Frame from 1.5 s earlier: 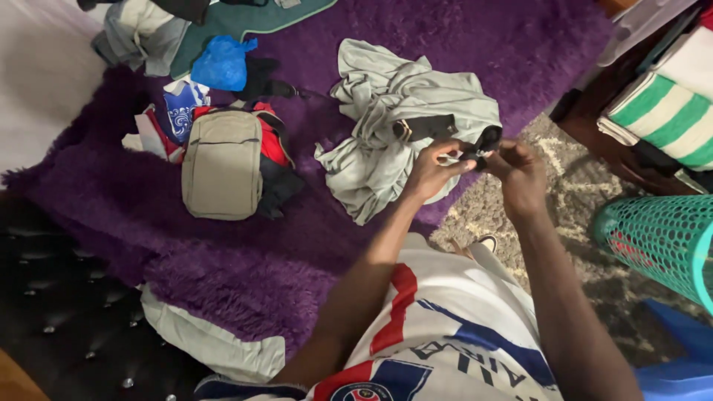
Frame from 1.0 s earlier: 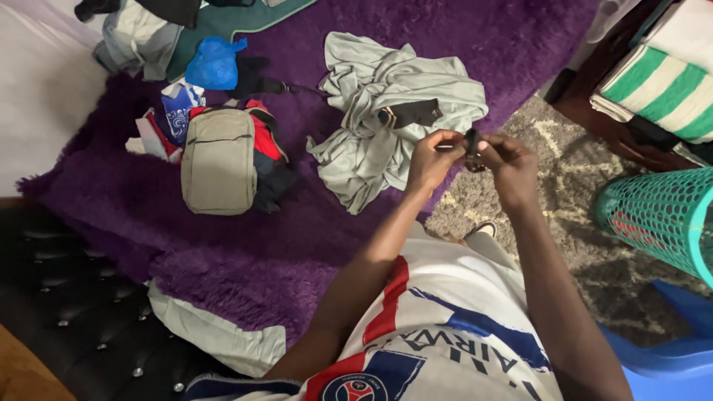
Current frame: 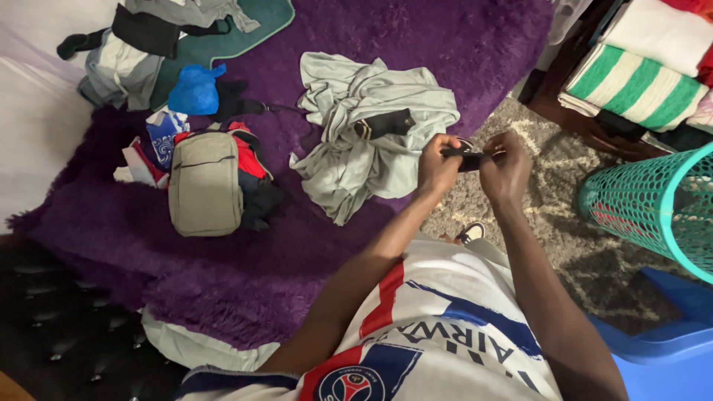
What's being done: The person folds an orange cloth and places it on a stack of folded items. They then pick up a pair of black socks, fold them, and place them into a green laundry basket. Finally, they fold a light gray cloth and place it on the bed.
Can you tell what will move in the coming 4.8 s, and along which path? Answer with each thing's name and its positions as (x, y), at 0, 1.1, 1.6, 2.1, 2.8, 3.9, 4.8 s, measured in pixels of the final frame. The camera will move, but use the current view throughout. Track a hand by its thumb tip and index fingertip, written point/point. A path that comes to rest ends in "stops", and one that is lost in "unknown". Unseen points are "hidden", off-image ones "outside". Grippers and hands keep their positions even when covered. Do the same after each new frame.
black sock with tan stripes: (469, 159) (478, 169) (466, 168) (473, 164) (474, 164) (471, 150) (447, 145)
left hand: (458, 159)/(456, 145) (478, 164)/(476, 149) (447, 156)/(449, 149) (467, 168)/(463, 157) (464, 168)/(461, 152) (411, 126)/(411, 130) (424, 128)/(421, 120)
right hand: (492, 159)/(491, 149) (502, 164)/(500, 139) (475, 158)/(470, 153) (471, 167)/(481, 150) (492, 166)/(492, 150) (515, 152)/(517, 144) (449, 150)/(456, 150)

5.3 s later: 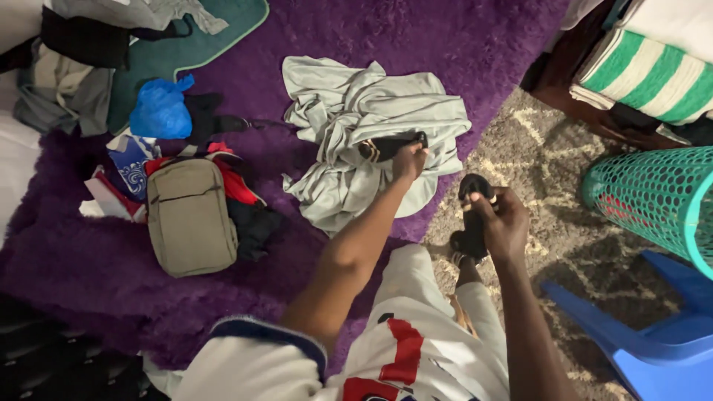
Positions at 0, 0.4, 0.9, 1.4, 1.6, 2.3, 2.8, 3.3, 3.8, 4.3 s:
black sock with tan stripes: (474, 214) (469, 217) (479, 230) (493, 220) (483, 232) (504, 208) (491, 243) (498, 231) (497, 234) (482, 228)
black sock with tan stripes: (392, 146) (429, 181) (464, 198) (476, 203) (476, 202) (490, 204) (487, 209) (502, 207) (491, 198) (498, 205)
left hand: (431, 146)/(423, 141) (431, 176)/(423, 166) (474, 194)/(469, 186) (476, 187)/(482, 181) (465, 191)/(461, 178) (479, 194)/(476, 167) (468, 188)/(476, 173) (486, 186)/(489, 177) (485, 188)/(489, 167) (498, 195)/(508, 182)
right hand: (478, 198)/(483, 196) (475, 203)/(479, 197) (478, 201)/(486, 199) (506, 193)/(507, 179) (509, 202)/(501, 189) (496, 199)/(506, 195) (505, 208)/(493, 204) (527, 187)/(513, 186) (508, 196)/(509, 190) (490, 196)/(488, 189)

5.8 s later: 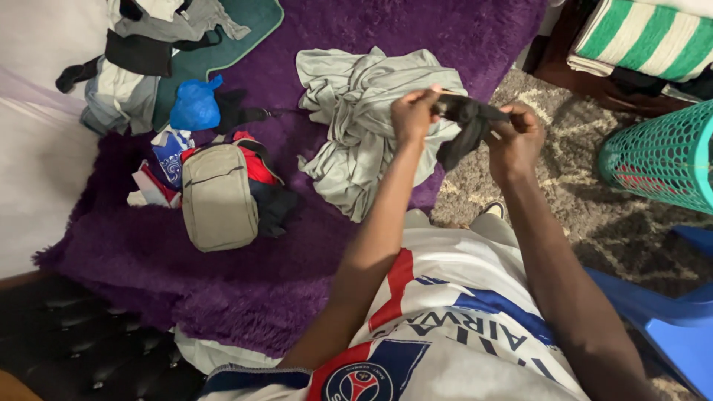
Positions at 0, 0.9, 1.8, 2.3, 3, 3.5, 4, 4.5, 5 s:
black sock with tan stripes: (462, 141) (472, 155) (483, 145) (471, 145) (475, 125) (467, 119) (468, 120) (462, 123) (461, 126)
black sock with tan stripes: (459, 109) (457, 121) (461, 113) (451, 108) (449, 108) (429, 92) (441, 87) (439, 93) (433, 99)
left hand: (437, 89)/(436, 97) (444, 103)/(439, 102) (430, 97)/(445, 102) (463, 96)/(485, 102) (449, 99)/(464, 103) (452, 94)/(448, 106) (468, 99)/(459, 104) (461, 98)/(459, 108) (454, 99)/(450, 103)
right hand: (495, 122)/(504, 114) (494, 130)/(487, 125) (495, 113)/(495, 118) (484, 116)/(473, 117) (491, 128)/(486, 112) (486, 126)/(486, 121) (486, 115)/(479, 109) (476, 119)/(474, 118) (484, 128)/(480, 116)

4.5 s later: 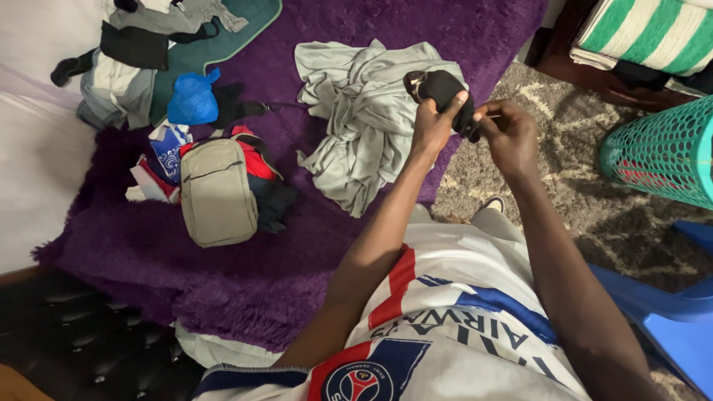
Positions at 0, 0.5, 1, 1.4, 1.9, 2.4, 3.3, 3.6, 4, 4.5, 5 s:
black sock with tan stripes: (466, 121) (464, 124) (467, 121) (461, 124) (466, 123) (467, 125) (468, 125) (473, 140) (480, 142) (484, 133) (483, 139)
black sock with tan stripes: (442, 90) (436, 96) (436, 98) (442, 107) (458, 119) (462, 122) (466, 121) (470, 138) (477, 138) (481, 127) (478, 136)
left hand: (465, 95)/(462, 106) (457, 96)/(453, 100) (456, 97)/(452, 104) (452, 106)/(451, 113) (448, 111)/(439, 133) (459, 120)/(455, 111) (450, 131)/(463, 126) (482, 158)/(471, 161) (475, 132)/(477, 141) (458, 115)/(472, 118) (464, 115)/(454, 123)
right hand: (480, 118)/(478, 116) (488, 127)/(484, 114) (491, 111)/(495, 108) (473, 126)/(475, 116) (482, 127)/(480, 117) (473, 127)/(476, 119) (488, 130)/(490, 119) (487, 133)/(483, 123) (515, 109)/(494, 118) (503, 119)/(495, 141) (505, 153)/(502, 155)

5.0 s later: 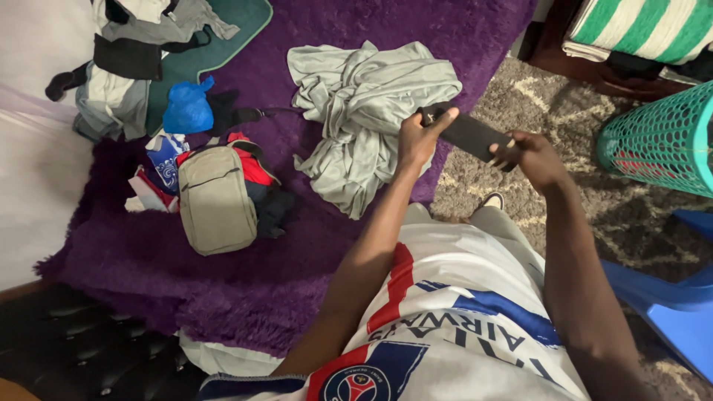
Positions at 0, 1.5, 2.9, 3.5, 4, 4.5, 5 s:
black sock with tan stripes: (472, 136) (623, 162) outside outside (684, 199) (669, 190) outside
black sock with tan stripes: (468, 134) (619, 157) outside outside (686, 197) (670, 189) outside
left hand: (452, 113)/(444, 121) (574, 131)/(545, 118) outside outside (696, 192)/(693, 186) (692, 185)/(684, 177) outside
right hand: (495, 149)/(493, 151) (679, 191)/(679, 184) outside outside outside outside outside

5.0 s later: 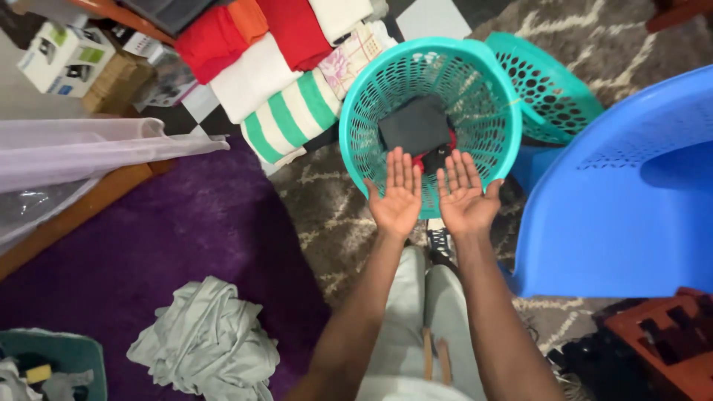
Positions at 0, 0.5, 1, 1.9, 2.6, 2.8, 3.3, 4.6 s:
light gray cloth: (208, 342) (208, 342) (208, 342) (208, 342) (208, 342) (208, 342) (208, 342) (202, 372)
left hand: (364, 176)/(391, 150) (274, 335)/(285, 295) outside outside outside outside outside outside
right hand: (504, 178)/(464, 155) (442, 263)/(387, 242) (281, 366)/(241, 361) outside outside outside outside outside

